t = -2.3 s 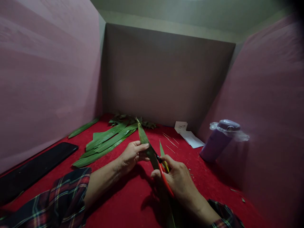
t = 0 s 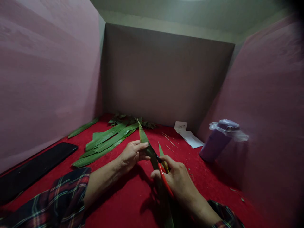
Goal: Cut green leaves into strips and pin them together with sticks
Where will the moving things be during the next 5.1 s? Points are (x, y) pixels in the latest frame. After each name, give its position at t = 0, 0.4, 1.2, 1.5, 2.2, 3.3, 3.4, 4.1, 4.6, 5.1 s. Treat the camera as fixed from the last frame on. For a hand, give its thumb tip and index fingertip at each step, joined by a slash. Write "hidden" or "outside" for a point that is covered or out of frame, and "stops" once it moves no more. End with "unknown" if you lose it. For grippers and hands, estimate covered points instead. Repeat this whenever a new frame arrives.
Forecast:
red and yellow scissors: (162, 169) (162, 169) (163, 170) (162, 169) (162, 170) (164, 168) (163, 167) (161, 169) (162, 169) (165, 164)
right hand: (153, 172)/(156, 165) (153, 169)/(156, 165) (154, 167)/(156, 165) (153, 170)/(157, 167) (153, 168)/(157, 165) (155, 166)/(159, 165) (155, 167)/(158, 164) (152, 170)/(158, 165) (152, 169)/(157, 162) (157, 163)/(163, 159)

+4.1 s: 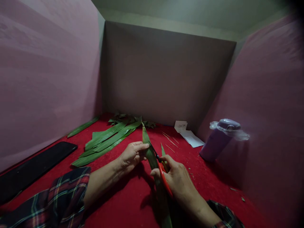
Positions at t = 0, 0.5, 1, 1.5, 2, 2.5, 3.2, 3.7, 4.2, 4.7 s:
split green leaf: (159, 182) (160, 182) (159, 180) (157, 183) (156, 185) (156, 185) (153, 188) (161, 194) (161, 195) (164, 194)
red and yellow scissors: (161, 168) (162, 169) (166, 163) (177, 159) (179, 159) (175, 158) (185, 168) stops
left hand: (151, 145)/(150, 148) (150, 146)/(151, 148) (150, 146)/(150, 147) (149, 145)/(147, 149) (150, 147)/(148, 150) (151, 147)/(149, 150) (150, 147)/(147, 149) (151, 154)/(146, 144) (157, 163)/(154, 158) (158, 166)/(157, 164)
right hand: (152, 169)/(158, 165) (152, 169)/(157, 161) (157, 163)/(163, 159) (177, 158)/(178, 157) (179, 158)/(179, 158) (172, 153)/(170, 155) (164, 163)/(163, 159) (163, 157)/(166, 159) (168, 157)/(170, 162) (165, 161)/(166, 167)

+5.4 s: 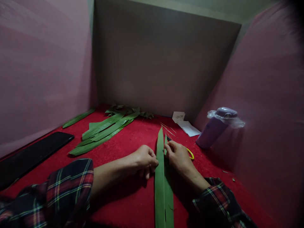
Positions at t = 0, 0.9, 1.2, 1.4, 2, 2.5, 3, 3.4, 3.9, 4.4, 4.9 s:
split green leaf: (161, 177) (153, 169) (152, 162) (154, 165) (151, 158) (149, 152) (149, 149) (151, 147) (150, 137) (154, 152) (154, 155)
left hand: (159, 164)/(156, 166) (154, 151)/(151, 152) (158, 145)/(157, 147) (160, 153)/(161, 152) (160, 153)/(159, 150) (159, 144)/(154, 146) (157, 140)/(151, 144) (155, 136)/(153, 141) (160, 143)/(155, 139) (153, 150)/(159, 147) (157, 152)/(160, 147)
right hand: (166, 145)/(166, 152) (161, 151)/(162, 145) (165, 142)/(169, 135) (166, 140)/(171, 132) (166, 137)/(166, 140) (154, 151)/(159, 155) (153, 151)/(153, 157) (151, 161)/(150, 153) (161, 154)/(155, 147) (159, 143)/(157, 150) (158, 146)/(158, 151)

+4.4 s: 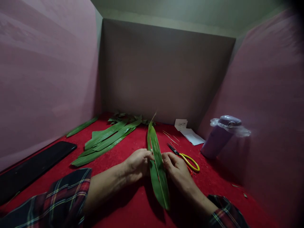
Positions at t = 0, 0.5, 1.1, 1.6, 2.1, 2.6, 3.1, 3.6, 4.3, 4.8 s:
split green leaf: (157, 163) (157, 166) (156, 160) (153, 154) (152, 156) (148, 146) (156, 163) (155, 161) (157, 159) (157, 158)
thin wooden stick: hidden hidden hidden hidden hidden (182, 135) (166, 164) (161, 170) stops
left hand: (156, 161)/(162, 158) (160, 163)/(163, 158) (159, 162)/(160, 160) (155, 156)/(154, 155) (155, 157)/(155, 157) (151, 146)/(150, 145) (159, 164)/(160, 163) (158, 162)/(158, 160) (160, 165)/(160, 159) (160, 165)/(160, 158)
right hand: (162, 154)/(160, 161) (161, 157)/(162, 162) (175, 145)/(170, 149) (179, 144)/(180, 146) (176, 145)/(176, 143) (180, 139)/(180, 138) (168, 162)/(170, 165) (165, 170)/(165, 171) (167, 172)/(166, 175) (167, 173)/(166, 176)

